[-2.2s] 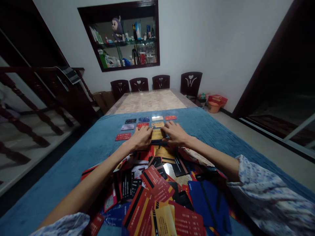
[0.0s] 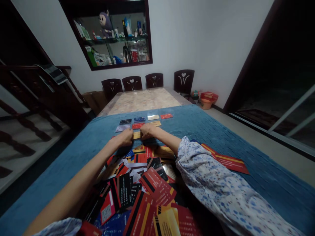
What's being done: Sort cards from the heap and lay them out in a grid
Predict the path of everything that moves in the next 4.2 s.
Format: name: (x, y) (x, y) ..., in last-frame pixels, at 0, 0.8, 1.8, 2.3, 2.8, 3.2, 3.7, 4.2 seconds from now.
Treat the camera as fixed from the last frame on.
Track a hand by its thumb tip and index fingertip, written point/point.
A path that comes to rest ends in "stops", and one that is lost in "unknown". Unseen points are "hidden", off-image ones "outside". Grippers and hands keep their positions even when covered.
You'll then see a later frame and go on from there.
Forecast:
pale gold card: hidden (194, 148) (198, 152) (194, 149) (193, 148) (192, 144) (189, 139) (185, 137)
left hand: (129, 142)/(132, 137) (144, 139)/(148, 137) (191, 154)/(194, 152) (190, 153)/(187, 154) (188, 152)/(185, 153) (186, 145)/(184, 148) (178, 140)/(182, 141) (174, 139)/(180, 133)
right hand: (144, 140)/(143, 134) (176, 130)/(175, 133) (200, 154)/(200, 152) (198, 156)/(195, 149) (200, 154)/(195, 149) (200, 144)/(195, 146) (198, 139)/(191, 135) (195, 138)/(190, 132)

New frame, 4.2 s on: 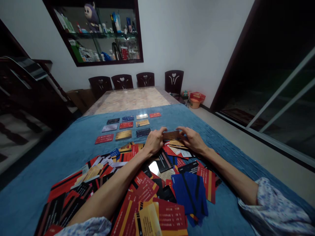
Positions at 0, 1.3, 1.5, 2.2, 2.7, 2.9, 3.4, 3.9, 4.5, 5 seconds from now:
pale gold card: (171, 135) (169, 135) (169, 135) (168, 130) (157, 123) (152, 119) (144, 114) (142, 115) stops
left hand: (160, 137)/(166, 132) (160, 134)/(164, 132) (160, 134)/(164, 131) (160, 134)/(162, 131) (151, 127)/(152, 125) (146, 123)/(148, 121) (139, 119)/(141, 117) (137, 120)/(139, 119) (137, 121)/(138, 121) (139, 122)/(140, 119)
right hand: (180, 136)/(175, 131) (176, 139)/(173, 130) (176, 138)/(173, 129) (173, 135)/(171, 128) (163, 129)/(160, 121) (158, 125)/(156, 117) (151, 118)/(149, 115) (147, 117)/(146, 116) stops

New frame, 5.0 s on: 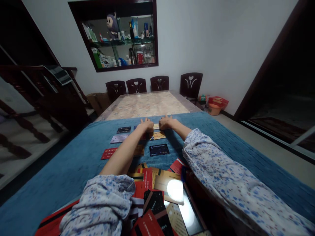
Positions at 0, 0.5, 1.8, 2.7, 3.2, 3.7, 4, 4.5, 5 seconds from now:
gold card with black stripe: (211, 178) (211, 178) (211, 178) (210, 177) (205, 169) (201, 163) (200, 161) (196, 157) (197, 156)
left hand: (152, 132)/(154, 128) (153, 131)/(153, 127) (186, 164)/(192, 158) (198, 179)/(202, 175) (198, 172)/(199, 173) (190, 161)/(192, 165) (186, 161)/(190, 163) (183, 161)/(192, 156) (182, 161)/(191, 151)
right hand: (162, 127)/(160, 125) (160, 127)/(160, 123) (208, 157)/(206, 158) (214, 189)/(209, 176) (212, 173)/(207, 172) (211, 163)/(201, 159) (211, 161)/(201, 153) (210, 161)/(200, 153) (208, 160)/(198, 149)

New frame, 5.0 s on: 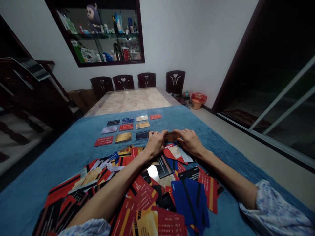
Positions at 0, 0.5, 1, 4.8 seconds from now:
gold card with black stripe: (171, 136) (170, 133) (167, 133) (144, 125)
left hand: (161, 141)/(168, 134) (162, 138)/(166, 130) (159, 138)/(163, 130) (141, 130)/(142, 126)
right hand: (179, 139)/(173, 132) (178, 136)/(174, 128) (173, 137)/(170, 128) (162, 126)/(157, 122)

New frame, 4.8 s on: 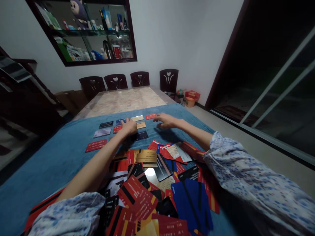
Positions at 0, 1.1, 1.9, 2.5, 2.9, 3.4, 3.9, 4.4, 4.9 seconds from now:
red card: hidden hidden (184, 144) (183, 144) (184, 144) (184, 143) (182, 137) (182, 134) (184, 136)
left hand: (137, 131)/(137, 127) (200, 161)/(197, 155) (180, 147)/(181, 147) (176, 147)/(179, 146) (177, 148)/(175, 147) (175, 145)/(174, 145) (172, 138)/(175, 139) (170, 137)/(176, 136) (170, 137)/(177, 130)
right hand: (158, 126)/(153, 123) (188, 135)/(186, 137) (184, 144)/(182, 143) (186, 150)/(181, 142) (186, 150)/(181, 143) (186, 148)/(182, 143) (188, 138)/(185, 140) (188, 136)/(184, 134) (187, 134)/(182, 132)

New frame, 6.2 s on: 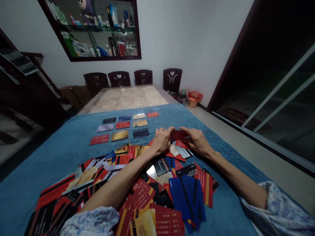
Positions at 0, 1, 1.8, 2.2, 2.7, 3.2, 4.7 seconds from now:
red card: (179, 134) (176, 132) (155, 129) (140, 127) (126, 124) (124, 125) (123, 125)
left hand: (167, 138)/(174, 131) (167, 137)/(170, 128) (147, 135)/(149, 127) (132, 132)/(133, 126) (119, 131)/(122, 126) (116, 130)/(120, 126) (113, 130)/(118, 128)
right hand: (183, 138)/(178, 129) (181, 137)/(179, 126) (161, 134)/(158, 124) (146, 130)/(144, 123) (132, 128)/(132, 125) (128, 129)/(130, 124) (128, 128)/(130, 122)

